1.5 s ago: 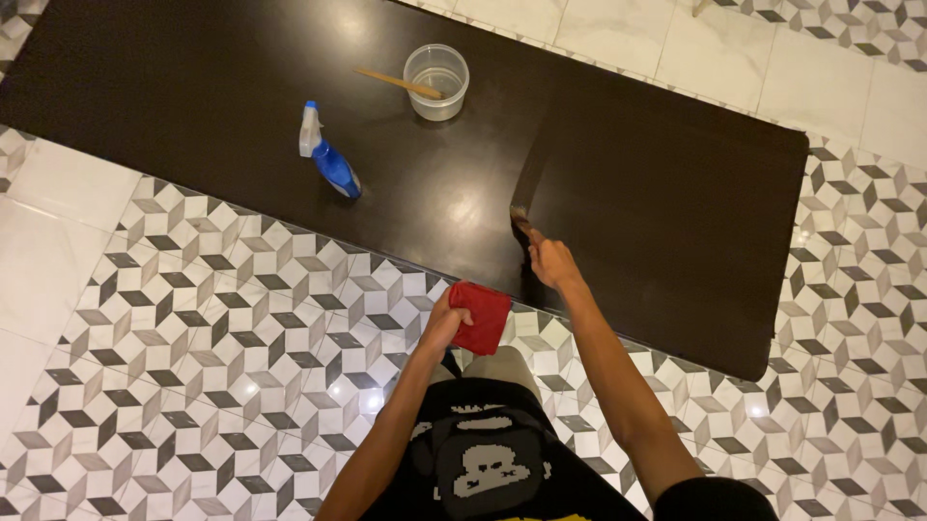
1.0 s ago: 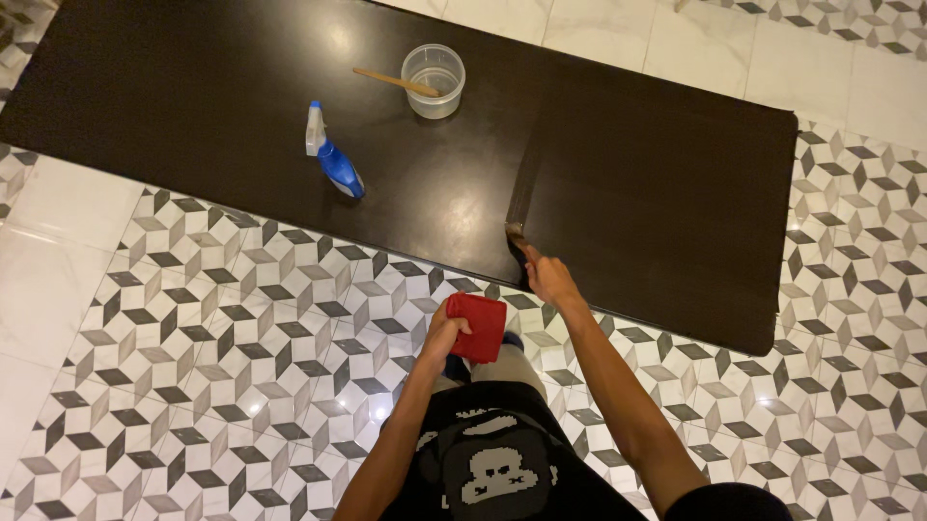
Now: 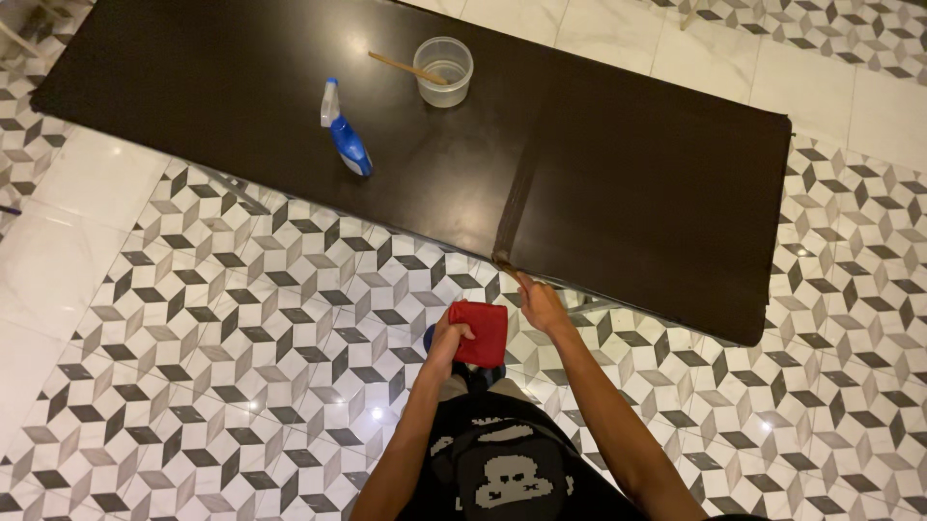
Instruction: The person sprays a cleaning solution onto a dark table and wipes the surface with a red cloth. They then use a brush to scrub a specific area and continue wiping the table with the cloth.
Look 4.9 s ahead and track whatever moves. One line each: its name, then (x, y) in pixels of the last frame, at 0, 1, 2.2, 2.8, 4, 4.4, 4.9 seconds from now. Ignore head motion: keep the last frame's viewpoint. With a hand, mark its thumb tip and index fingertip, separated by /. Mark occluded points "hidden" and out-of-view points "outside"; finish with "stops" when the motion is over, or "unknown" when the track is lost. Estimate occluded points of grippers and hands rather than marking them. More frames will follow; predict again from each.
folded red cloth: (479, 333) (471, 300) (444, 188) (451, 194) (469, 277) (485, 265) (502, 235)
small brush with orange handle: (511, 271) (522, 208) (484, 99) (454, 80) stops
left hand: (468, 335)/(467, 302) (460, 301)/(464, 279) (438, 198)/(427, 177) (446, 209)/(435, 185) (459, 276)/(448, 266) (465, 247)/(469, 257) (488, 239)/(480, 229)
right hand: (522, 288)/(520, 271) (547, 225)/(543, 228) (499, 120)/(516, 116) (465, 208)/(462, 207) (496, 283)/(514, 267) (496, 278)/(505, 260) (521, 245)/(521, 235)

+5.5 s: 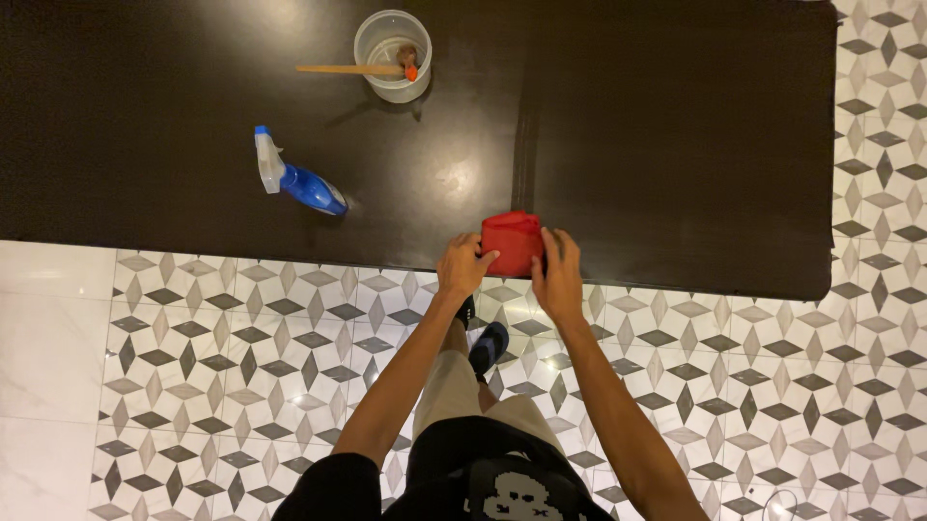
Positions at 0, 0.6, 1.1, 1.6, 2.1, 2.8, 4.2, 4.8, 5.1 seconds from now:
folded red cloth: (511, 243) (523, 232) (526, 178) (526, 184) (524, 195) (528, 128) (533, 0) (534, 17) (534, 41)
left hand: (497, 255)/(483, 245) (539, 285)/(519, 238) (529, 211)/(523, 180) (525, 216)/(521, 189) (537, 242)/(519, 199) (541, 165)/(522, 131) (546, 25)/outside (546, 49)/(528, 22) (546, 78)/(527, 46)
right hand: (535, 259)/(545, 229) (519, 271)/(532, 229) (523, 212)/(535, 171) (521, 221)/(533, 181) (514, 236)/(532, 192) (521, 171)/(534, 127) (530, 45)/outside (520, 65)/(538, 13) (523, 89)/(539, 40)

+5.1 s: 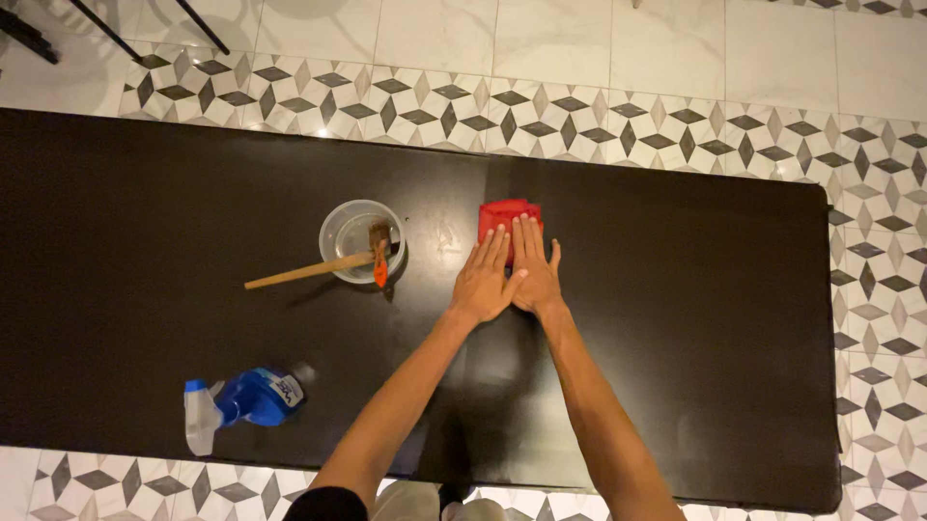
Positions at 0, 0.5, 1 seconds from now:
folded red cloth: (510, 227) (509, 226) (514, 175)
left hand: (523, 272)/(503, 232) (518, 268)/(502, 230) (521, 209)/(508, 176)
right hand: (499, 271)/(516, 222) (501, 265)/(517, 218) (507, 210)/(519, 162)

